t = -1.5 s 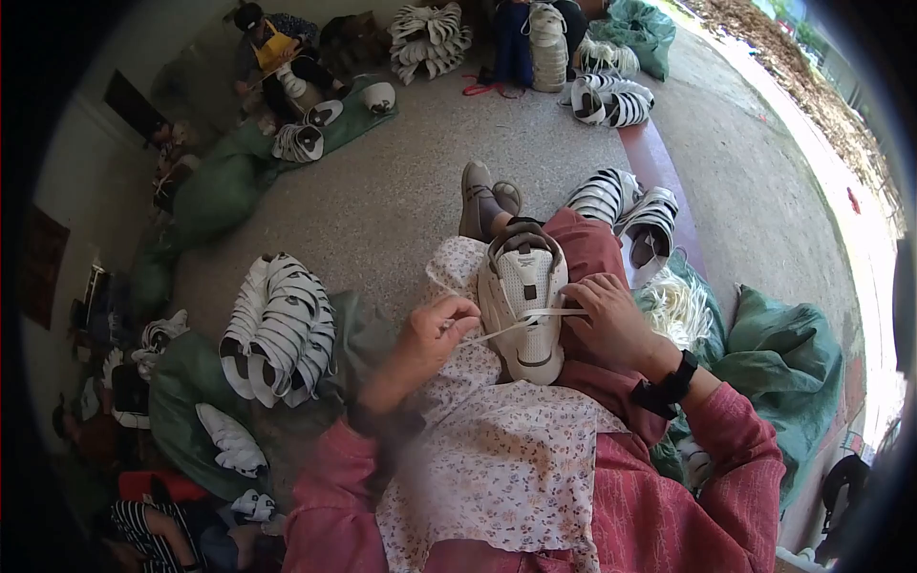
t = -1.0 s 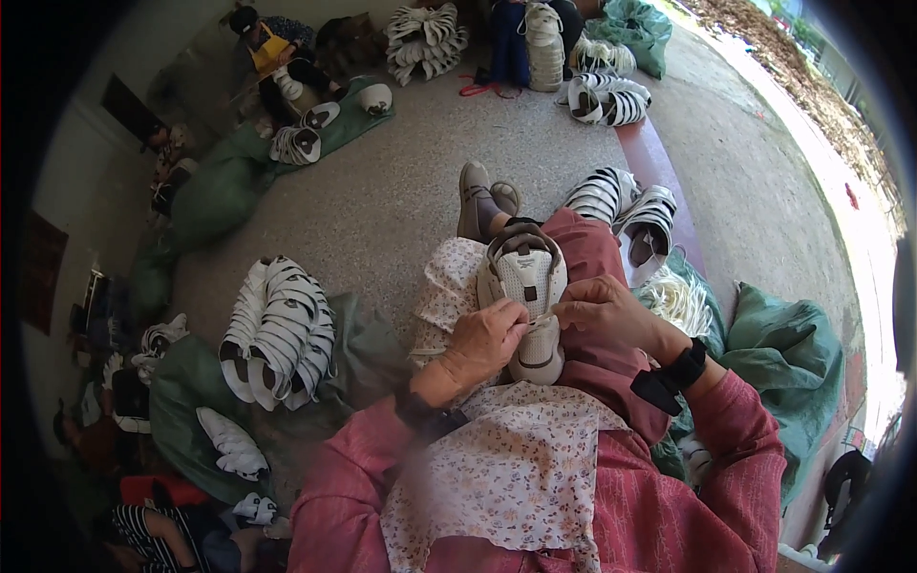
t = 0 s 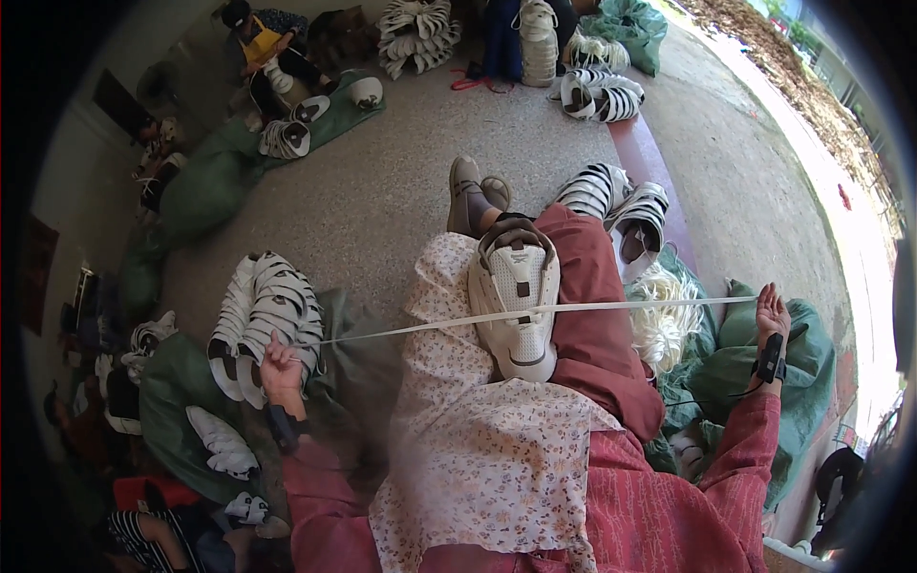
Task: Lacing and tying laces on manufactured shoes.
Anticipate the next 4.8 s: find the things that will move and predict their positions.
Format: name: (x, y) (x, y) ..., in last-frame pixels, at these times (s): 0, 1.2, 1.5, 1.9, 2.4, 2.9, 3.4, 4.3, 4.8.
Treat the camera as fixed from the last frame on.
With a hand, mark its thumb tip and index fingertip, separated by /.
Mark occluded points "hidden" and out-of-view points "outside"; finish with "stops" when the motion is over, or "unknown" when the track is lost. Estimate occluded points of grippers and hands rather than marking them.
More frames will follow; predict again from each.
flat white shoelace: (530, 311) (550, 317) (548, 320) (547, 320) (513, 299) (504, 308) (501, 307) (509, 298) (517, 313)
left hand: (266, 341)/(272, 326) (542, 305)/(542, 299) (538, 307)/(539, 301) (538, 309)/(539, 298) (245, 193)/(244, 194) (414, 321)/(412, 316) (483, 342)/(496, 332) (349, 263)/(359, 268) (252, 334)/(260, 327)
right hand: (778, 294)/(775, 286) (557, 312)/(555, 319) (556, 307)/(556, 286) (558, 305)/(558, 280) (555, 291)/(555, 280) (562, 323)/(546, 307) (546, 290)/(548, 283) (594, 240)/(587, 267) (718, 301)/(719, 310)

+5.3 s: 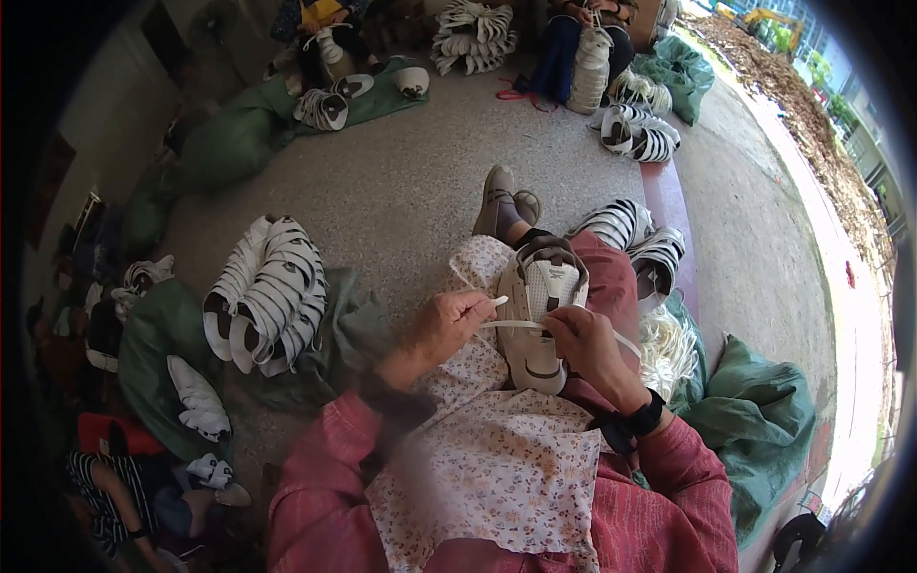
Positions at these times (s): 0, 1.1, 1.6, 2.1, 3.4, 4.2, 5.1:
flat white shoelace: (533, 324) (540, 327) (528, 328) (526, 329) (566, 309) (587, 304) (597, 316)
left hand: (487, 302)/(486, 312) (515, 328)/(503, 333) (518, 324)/(506, 315) (512, 328)/(520, 305) (523, 346)/(519, 335) (591, 331)/(592, 315) (602, 358)/(618, 339)
right hand: (546, 325)/(547, 325) (533, 331)/(534, 331) (545, 324)/(547, 320) (541, 324)/(533, 312) (774, 208)/(780, 219) (827, 272)/(820, 250) (870, 276)/(871, 253)

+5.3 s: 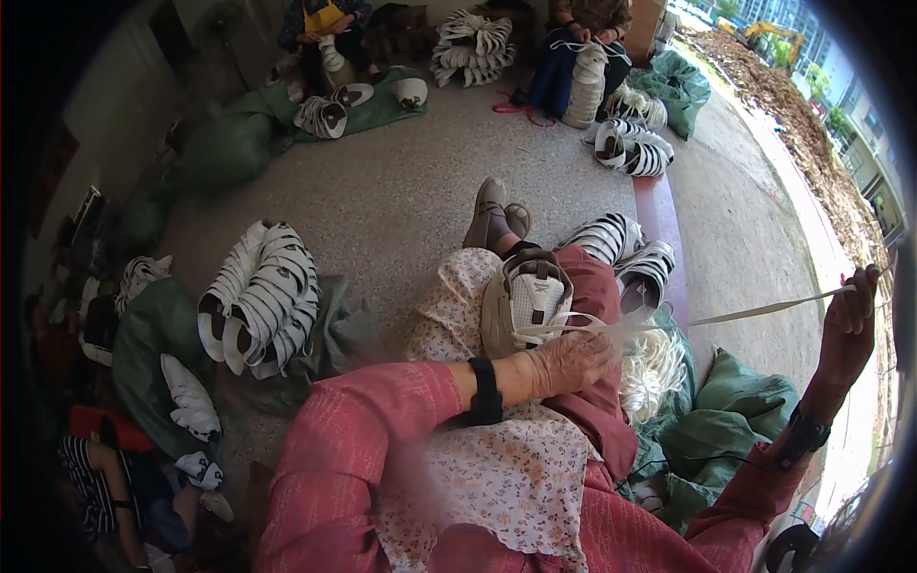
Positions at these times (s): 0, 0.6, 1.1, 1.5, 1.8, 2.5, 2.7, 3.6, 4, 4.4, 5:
flat white shoelace: (580, 327) (584, 327) (608, 330) (580, 324) (535, 327) (540, 328) (545, 338) (551, 331) (549, 333) (546, 333) (500, 307)
left hand: (596, 374)/(617, 356) (593, 371)/(611, 356) (607, 388)/(618, 379) (578, 386)/(578, 371) (355, 276)/(378, 315) (508, 343)/(517, 321) (518, 354)/(528, 337) (540, 318)/(550, 306) (546, 322)/(551, 315) (549, 325)/(546, 318) (354, 228)/(346, 227)
right hand: (868, 297)/(870, 274) (864, 311)/(868, 293) (866, 313)/(870, 290) (847, 287)/(847, 260) (775, 304)/(773, 298) (578, 324)/(578, 323) (563, 340)/(563, 344) (563, 322)/(565, 305) (568, 334)/(571, 315) (562, 331)/(571, 317) (565, 323)/(562, 309)

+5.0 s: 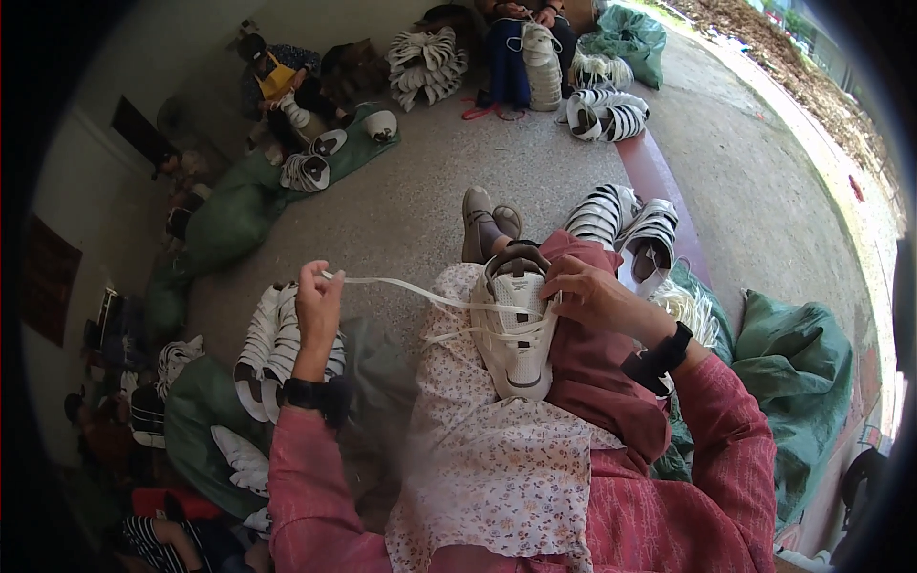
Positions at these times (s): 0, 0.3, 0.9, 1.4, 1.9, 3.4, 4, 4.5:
flat white shoelace: (494, 312) (497, 323) (516, 315) (521, 303) (506, 305) (510, 327) (501, 336) (511, 330)
left hand: (336, 279)/(330, 279) (476, 345)/(477, 338) (534, 355)/(497, 250) (541, 350)/(504, 247) (465, 283)/(473, 257) (516, 307)/(515, 320) (360, 259)/(387, 273) (279, 319)/(291, 313)
right hand: (554, 313)/(547, 300) (534, 317)/(536, 310) (520, 289)/(523, 292) (527, 294)/(531, 299) (537, 293)/(528, 287) (534, 330)/(536, 328) (585, 296)/(585, 287) (578, 308)/(578, 297)

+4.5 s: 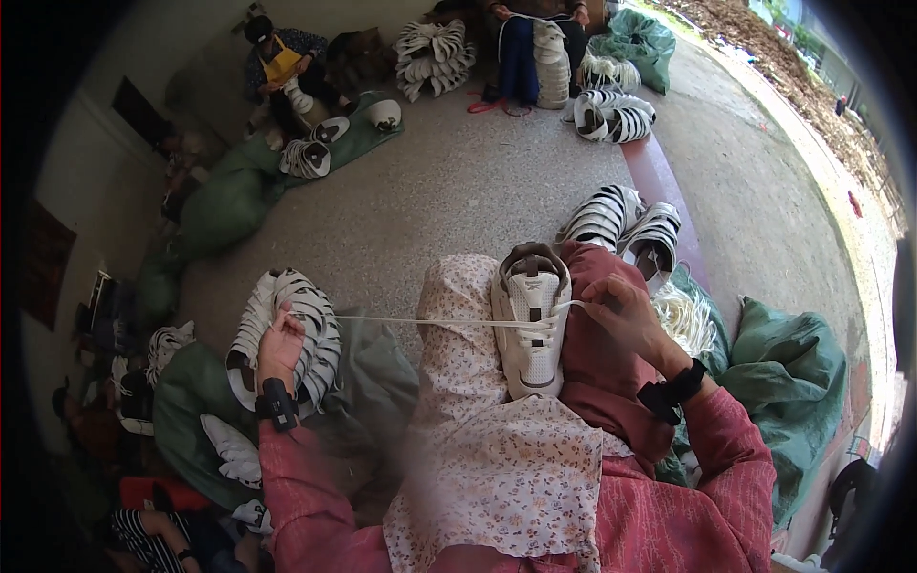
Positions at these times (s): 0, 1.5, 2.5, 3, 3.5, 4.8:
flat white shoelace: (523, 325) (523, 328) (523, 333) (554, 315) (558, 307) (543, 322)
left hand: (282, 303)/(294, 297) (507, 328)/(501, 329) (510, 330)/(499, 311) (521, 343)/(513, 329) (514, 342)/(511, 336) (533, 283)/(527, 266)
right hand: (593, 306)/(593, 295) (530, 358)/(519, 331) (520, 323)/(516, 318) (605, 264)/(605, 256) (714, 188)/(713, 195) (572, 324)/(580, 315)

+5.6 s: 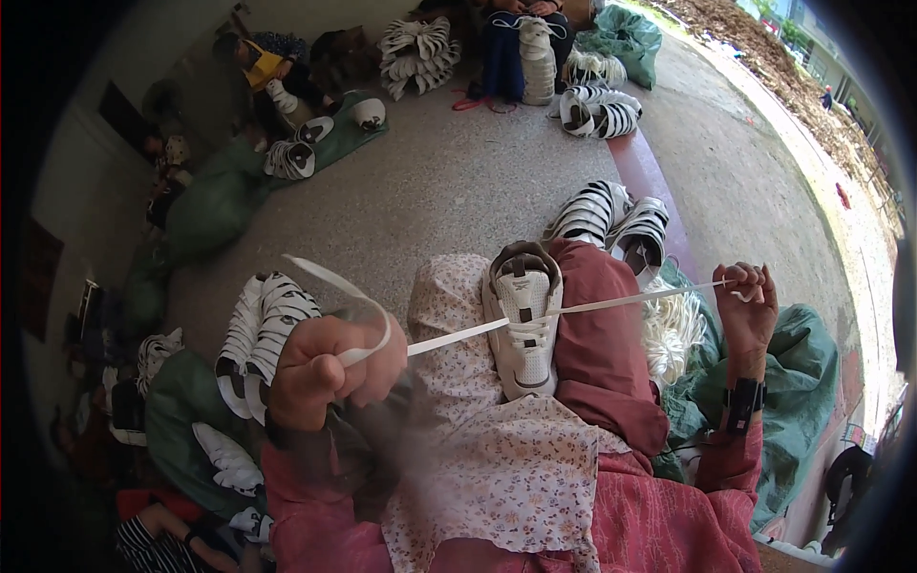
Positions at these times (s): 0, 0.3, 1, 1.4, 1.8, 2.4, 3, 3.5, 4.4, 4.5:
left hand: (347, 377)/(355, 404) outside outside (168, 493)/(202, 508) (153, 385)/(164, 348) (490, 324)/(492, 319) (507, 320)/(505, 317) (502, 330)/(495, 331) (505, 322)/(506, 317) (504, 322)/(506, 318)
right hand: (767, 271)/(765, 287) (781, 298)/(773, 283) (749, 288)/(742, 277) (634, 280)/(629, 268) (553, 321)/(549, 313) (547, 322)/(545, 320) stops

